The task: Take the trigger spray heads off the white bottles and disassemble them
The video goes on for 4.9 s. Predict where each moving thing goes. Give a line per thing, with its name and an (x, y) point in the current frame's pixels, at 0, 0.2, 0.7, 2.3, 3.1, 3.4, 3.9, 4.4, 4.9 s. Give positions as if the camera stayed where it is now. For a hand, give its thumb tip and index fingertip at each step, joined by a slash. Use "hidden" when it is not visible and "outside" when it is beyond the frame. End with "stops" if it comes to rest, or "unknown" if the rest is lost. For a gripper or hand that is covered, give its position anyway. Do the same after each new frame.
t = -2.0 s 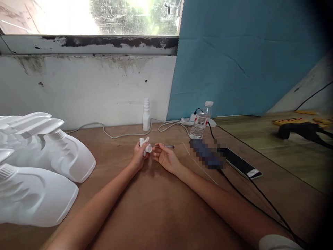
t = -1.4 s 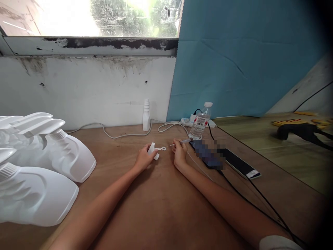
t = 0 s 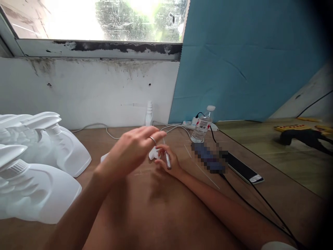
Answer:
small clear-handled screwdriver: (167, 157) (169, 156) (177, 150) (188, 155) (222, 163) (193, 148) (191, 148) (188, 148) (186, 158)
white plastic bottle: (106, 158) (124, 160) (152, 162) (141, 168) (128, 141) (126, 124) (139, 117) (144, 118) (144, 118)
white trigger spray head: (115, 126) (128, 127) (170, 131) (181, 144) (197, 131) (179, 140) (180, 139) (183, 139) (177, 145)
thin translucent dip tube: hidden hidden hidden hidden (193, 180) (188, 180) (191, 180) (188, 181) (196, 187)
left hand: (151, 144)/(165, 137) (170, 161)/(182, 157) (159, 169)/(166, 152) (145, 156)/(151, 175) (120, 137)/(128, 138) (127, 129)/(122, 127) (142, 124)/(135, 121) (142, 126)/(138, 125) (156, 151)/(155, 150)
right hand: (155, 159)/(158, 149) (153, 162)/(155, 154) (160, 144)/(161, 144) (181, 153)/(175, 147) (204, 137)/(195, 137) (182, 144)/(184, 149) (181, 143)/(183, 149) (184, 143)/(181, 142) (179, 152)/(178, 143)

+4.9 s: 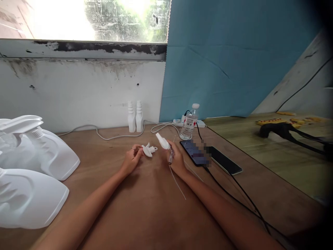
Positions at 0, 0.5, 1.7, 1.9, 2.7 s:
small clear-handled screwdriver: (171, 154) (161, 166) (154, 172) (155, 169) (156, 165)
white trigger spray head: (163, 142) (143, 154) (137, 161) stops
thin translucent dip tube: (176, 181) hidden (167, 164) stops
left hand: (143, 149)/(143, 149) (141, 151)/(141, 148) (140, 147)/(137, 154) (138, 145)/(135, 153) (140, 146)/(139, 155)
right hand: (165, 149)/(164, 141) (151, 164)/(149, 152) (146, 168)/(146, 173) (147, 166)/(146, 170) (150, 161)/(151, 166)

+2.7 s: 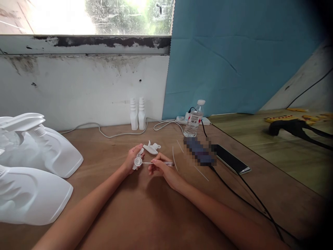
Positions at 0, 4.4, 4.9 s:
small clear-handled screwdriver: (160, 163) (98, 174) (104, 170)
row of white spray bottles: hidden (7, 189) (18, 183)
white plastic bottle: (39, 194) (74, 173) (84, 171)
white trigger spray head: hidden (55, 134) (68, 130)
right hand: (154, 159)/(155, 165) (82, 199)/(96, 155) (91, 194)/(98, 155)

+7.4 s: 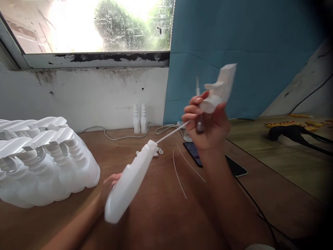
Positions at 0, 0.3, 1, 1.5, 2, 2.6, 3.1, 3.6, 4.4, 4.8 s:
small clear-handled screwdriver: (199, 112) (191, 132) (183, 152) (184, 153) (184, 153) (178, 149) (162, 165) (170, 167) (166, 171) (168, 168)
white plastic bottle: (129, 183) (129, 149) (127, 120) (131, 119) stops
white trigger spray head: (221, 87) (192, 116) (173, 143) (173, 142) (174, 141) (168, 147) (144, 161) (142, 166) stops
thin translucent dip tube: (173, 132) (193, 165) (188, 180) (189, 182) (189, 183) (190, 200) stops
left hand: (122, 174)/(130, 181) (120, 155)/(124, 151) (131, 127)/(125, 124) (134, 127)/(128, 124) (130, 128)/(126, 125) (143, 157)/(140, 148) (141, 155)/(146, 160) (143, 154)/(142, 161) stops
right hand: (207, 99)/(182, 112) (202, 118)/(190, 122) (178, 145)/(178, 149) (177, 144)/(180, 149) (179, 143)/(178, 149) (170, 152)/(168, 150) (157, 175)/(162, 164) (161, 164)/(160, 164) (156, 168)/(155, 170) (158, 165)/(157, 168)

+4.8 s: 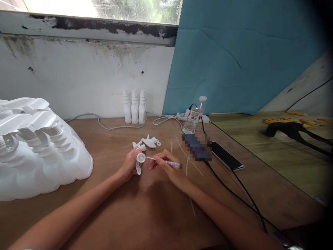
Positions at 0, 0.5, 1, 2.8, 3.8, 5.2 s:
small clear-handled screwdriver: (168, 162) (170, 161) (170, 160) (169, 155) (152, 136) (195, 108)
white plastic bottle: (78, 157) (78, 157) (78, 157) (78, 157) (144, 187) (146, 143)
white trigger spray head: (46, 120) (46, 120) (46, 120) (46, 120) (121, 130) (180, 87)
left hand: (142, 147)/(141, 155) (145, 149)/(142, 158) (147, 152)/(142, 158) (66, 112)/(56, 99) (118, 130)/(117, 118) (143, 152)/(149, 131)
right hand: (157, 158)/(155, 162) (160, 156)/(161, 162) (160, 157)/(163, 164) (162, 152)/(160, 153) (124, 146)/(130, 139) (172, 101)/(168, 103)

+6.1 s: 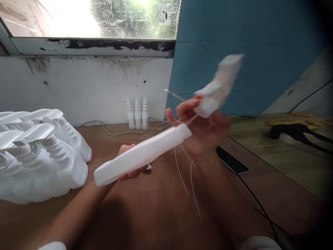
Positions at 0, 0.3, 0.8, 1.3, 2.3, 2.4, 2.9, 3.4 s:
small clear-handled screwdriver: (183, 100) (257, 90) (202, 149) (193, 145) (178, 155) (173, 161) (170, 166) (173, 168)
white plastic bottle: (139, 157) (123, 137) (114, 119) (123, 114) stops
white trigger spray head: (220, 85) (303, 68) (180, 136) (180, 136) (164, 152) (159, 160) (151, 168) (145, 164)
thin translucent dip tube: (191, 119) (214, 142) (195, 185) hidden hidden hidden (180, 159) (180, 159)
left hand: (137, 143)/(151, 160) (122, 133)/(134, 137) (117, 125)/(108, 120) (127, 121)/(119, 115) (143, 158)/(142, 151) (151, 171)/(148, 157) (147, 159)/(151, 162) (145, 153)/(143, 160)
right hand: (188, 110)/(177, 103) (243, 95)/(226, 93) (185, 139)/(191, 146) (183, 140)/(185, 146) (168, 157)/(167, 150) (164, 164)/(161, 155) (164, 171)/(158, 159) (168, 167)/(164, 165)

